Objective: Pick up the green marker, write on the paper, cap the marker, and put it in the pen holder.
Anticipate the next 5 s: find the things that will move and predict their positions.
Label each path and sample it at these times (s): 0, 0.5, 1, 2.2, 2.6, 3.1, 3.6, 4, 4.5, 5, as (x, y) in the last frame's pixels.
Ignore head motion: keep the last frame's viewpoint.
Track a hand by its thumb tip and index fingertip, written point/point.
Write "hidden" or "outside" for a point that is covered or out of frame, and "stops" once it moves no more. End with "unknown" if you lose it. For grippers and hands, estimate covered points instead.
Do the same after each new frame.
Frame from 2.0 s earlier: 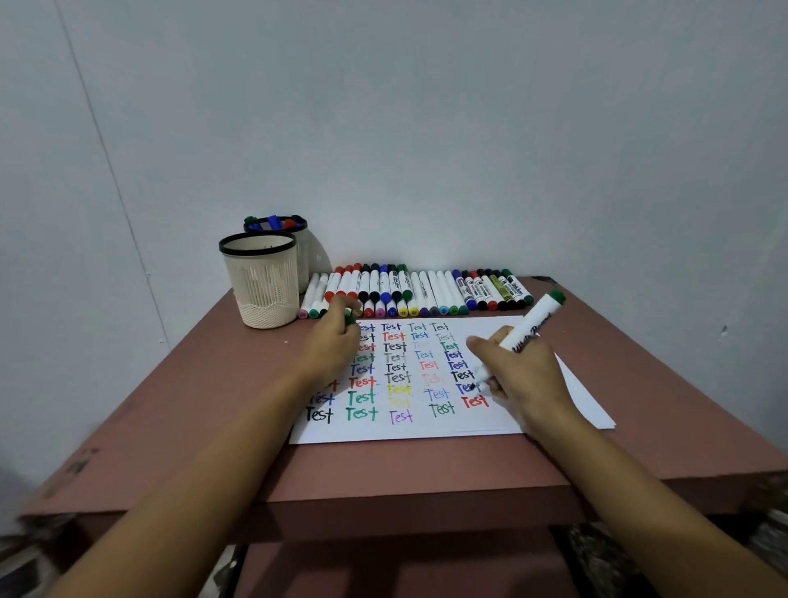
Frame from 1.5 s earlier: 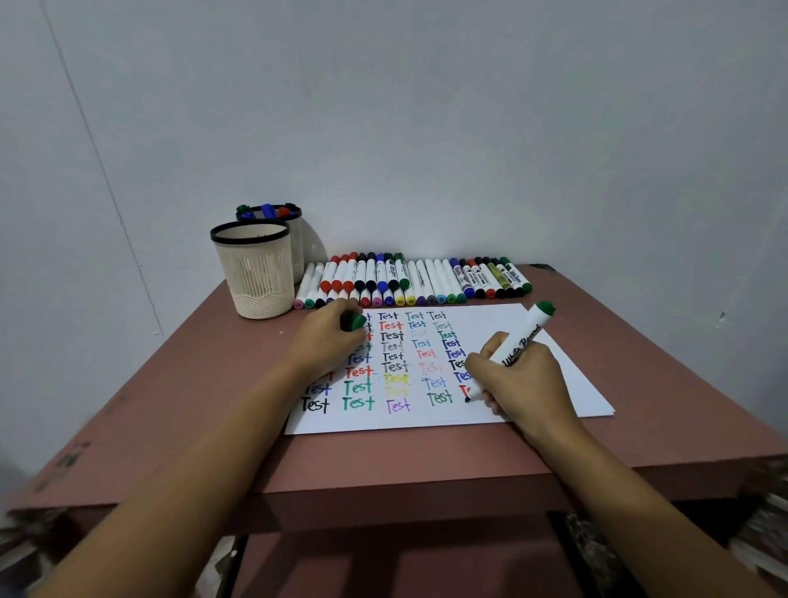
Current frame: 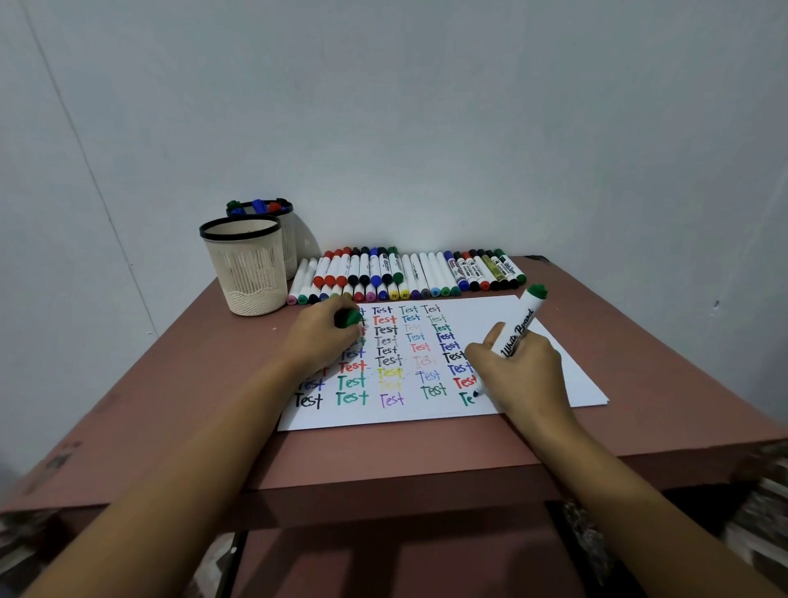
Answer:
green whiteboard marker: (513, 337) (523, 334) (520, 333) (432, 280) (420, 284) (421, 283) (346, 244) (245, 155) (256, 201) (257, 207)
left hand: (359, 320)/(358, 299) (361, 320)/(359, 299) (361, 321)/(361, 302) (382, 311)/(381, 293) (388, 304)/(389, 286) (392, 304)/(399, 304) (319, 226)/(323, 228) (233, 123)/(221, 119) (263, 199)/(255, 205) (349, 246)/(351, 239)
right hand: (477, 347)/(486, 361) (486, 341)/(494, 361) (485, 344)/(492, 362) (405, 281)/(403, 290) (395, 277)/(402, 293) (393, 279)/(399, 294) (416, 287)/(414, 303) (396, 321)/(394, 311) stops

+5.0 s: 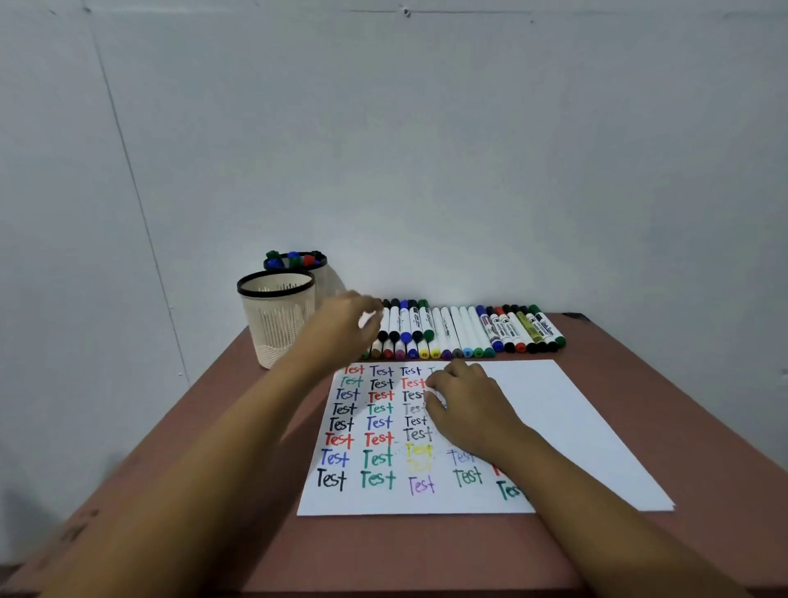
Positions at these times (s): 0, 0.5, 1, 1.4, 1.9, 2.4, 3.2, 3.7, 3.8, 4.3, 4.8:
green whiteboard marker: (426, 319) (426, 319) (436, 318) (458, 332) (450, 350) (451, 348) (540, 330) (516, 342) (515, 341) (517, 341) (523, 338)
left hand: (382, 308)/(384, 300) (388, 363)/(389, 354) (386, 364)/(390, 358) (393, 350)/(396, 328) (433, 364)/(428, 357) (444, 357)/(443, 371) (368, 344)/(391, 340) (395, 360)/(387, 346) stops
right hand: (425, 386)/(424, 373) (438, 319)/(446, 336) (449, 321)/(451, 330) (498, 321)/(489, 332) (454, 326)/(452, 343) (443, 333)/(442, 348) (503, 334)/(513, 334) (486, 359)/(490, 359) (485, 360)/(491, 361) (486, 357)/(491, 359) (488, 354)/(496, 359)

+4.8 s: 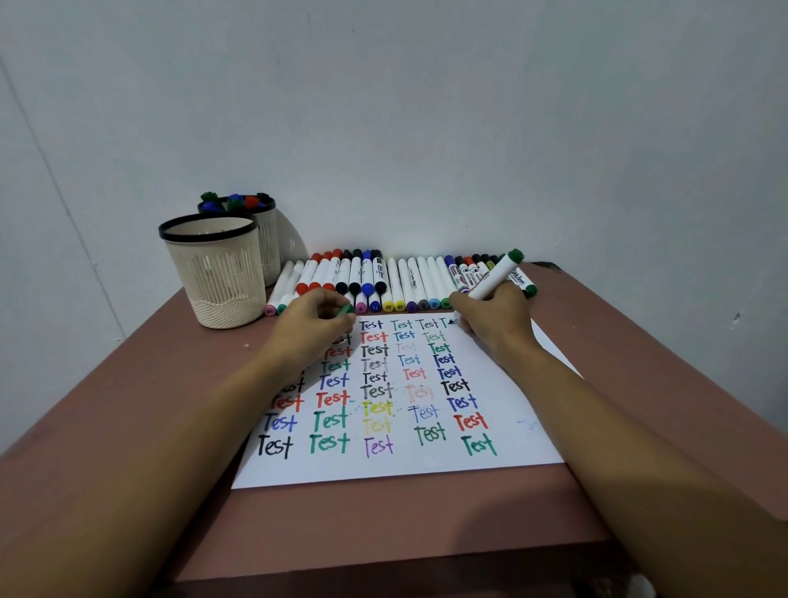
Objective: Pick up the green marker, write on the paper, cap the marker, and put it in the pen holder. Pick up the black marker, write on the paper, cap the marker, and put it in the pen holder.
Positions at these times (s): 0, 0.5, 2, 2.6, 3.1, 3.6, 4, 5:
green whiteboard marker: (490, 282) (491, 283) (486, 270) (430, 288) (437, 287) (312, 219) (196, 129) (212, 191)
left hand: (353, 310)/(349, 295) (354, 310)/(350, 296) (374, 311)/(380, 290) (394, 309)/(396, 301) (394, 310)/(406, 323) (292, 201)/(293, 198) (168, 93)/(159, 87) (315, 206)/(318, 189)
right hand: (453, 301)/(462, 306) (455, 298)/(464, 302) (447, 275)/(453, 279) (403, 288)/(404, 300) (405, 295)/(402, 299) (420, 324)/(419, 311) (408, 333)/(406, 319) (410, 328)/(405, 315)

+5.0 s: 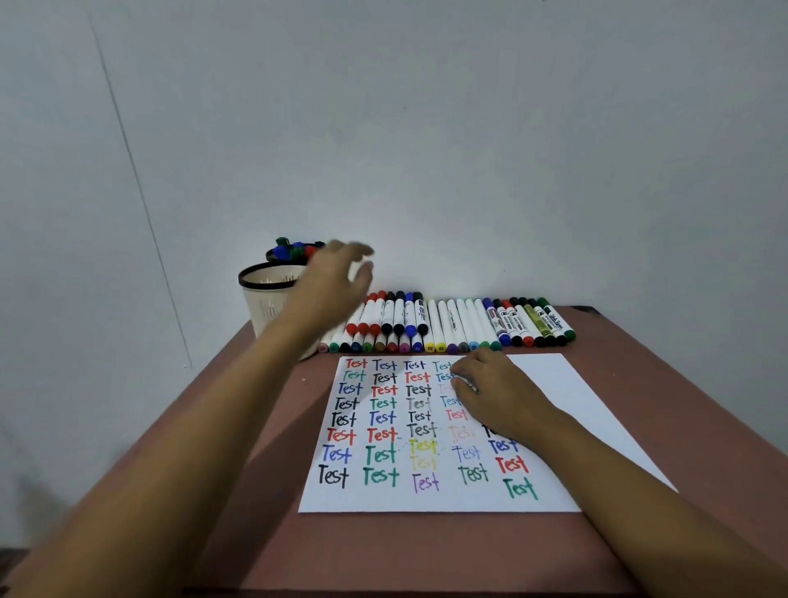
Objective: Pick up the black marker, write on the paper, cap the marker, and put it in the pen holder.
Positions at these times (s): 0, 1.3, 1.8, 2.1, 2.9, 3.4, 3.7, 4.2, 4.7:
black whiteboard marker: (421, 313) (445, 310) (443, 350) (458, 344) (459, 340) (544, 317) (535, 329) (524, 337) (526, 335)
left hand: (370, 261)/(372, 246) (392, 353)/(392, 346) (424, 357)/(423, 340) (438, 360)/(435, 351) (447, 351)/(454, 332) (382, 334)/(411, 339) (395, 344)/(401, 324) (405, 354)/(404, 344) (406, 356)/(404, 345)
right hand: (451, 372)/(446, 359) (464, 301)/(468, 308) (471, 330)/(469, 339) (441, 336)/(443, 357) (449, 326)/(444, 345) (515, 318)/(523, 319) (498, 344)/(503, 348) (490, 354)/(495, 359) (493, 352)/(499, 360)

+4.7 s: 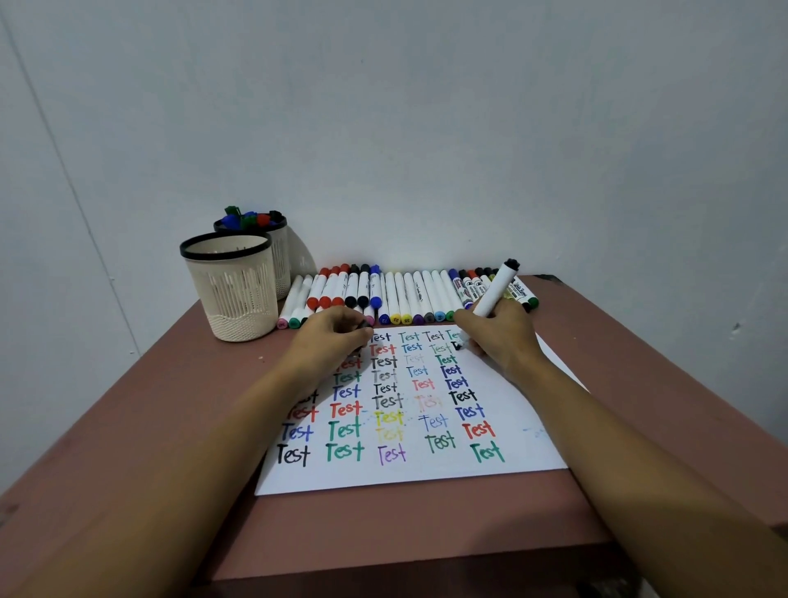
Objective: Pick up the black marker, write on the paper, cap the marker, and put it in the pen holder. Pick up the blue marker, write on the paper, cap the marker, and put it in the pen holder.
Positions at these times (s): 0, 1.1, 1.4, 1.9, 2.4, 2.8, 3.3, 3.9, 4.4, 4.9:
black whiteboard marker: (491, 298) (497, 295) (505, 294) (500, 294) (475, 292) (443, 303) (441, 304) (375, 278) (217, 153) (219, 193)
left hand: (371, 325)/(369, 315) (373, 325)/(373, 317) (373, 324)/(373, 316) (372, 325)/(373, 318) (386, 324)/(387, 309) (399, 326)/(403, 312) (403, 325)/(414, 323) (347, 272)/(352, 269) (196, 121)/(182, 106) (215, 189)/(213, 176)
right hand: (459, 318)/(465, 326) (463, 310)/(470, 317) (469, 307)/(474, 315) (467, 310)/(472, 318) (434, 305)/(437, 302) (411, 308)/(414, 310) (411, 314)/(406, 313) (436, 291)/(426, 298) (405, 347)/(402, 328) (402, 344)/(397, 325)

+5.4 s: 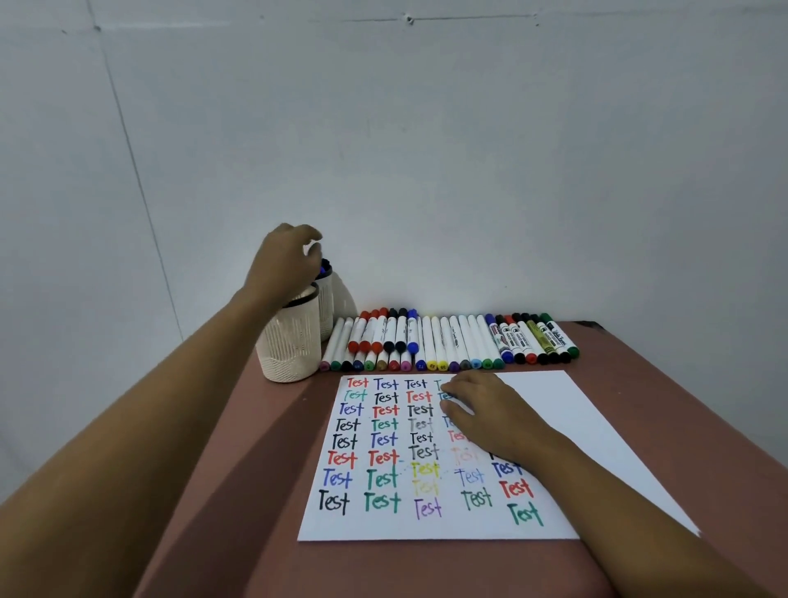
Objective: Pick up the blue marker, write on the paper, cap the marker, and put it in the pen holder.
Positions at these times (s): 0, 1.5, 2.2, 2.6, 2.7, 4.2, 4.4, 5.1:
blue whiteboard marker: (412, 330) (428, 323) (443, 367) (457, 370) (456, 369) (538, 364) (538, 362) (543, 358)
left hand: (313, 242)/(316, 232) (376, 376)/(379, 362) (421, 381)/(424, 346) (443, 386)/(437, 379) (446, 380)/(439, 390) (392, 378)/(385, 365) stops
right hand: (440, 394)/(437, 375) (431, 319)/(433, 314) (483, 340)/(467, 347) (447, 357)/(448, 373) (448, 356)/(447, 373) (499, 384)/(510, 385) stops

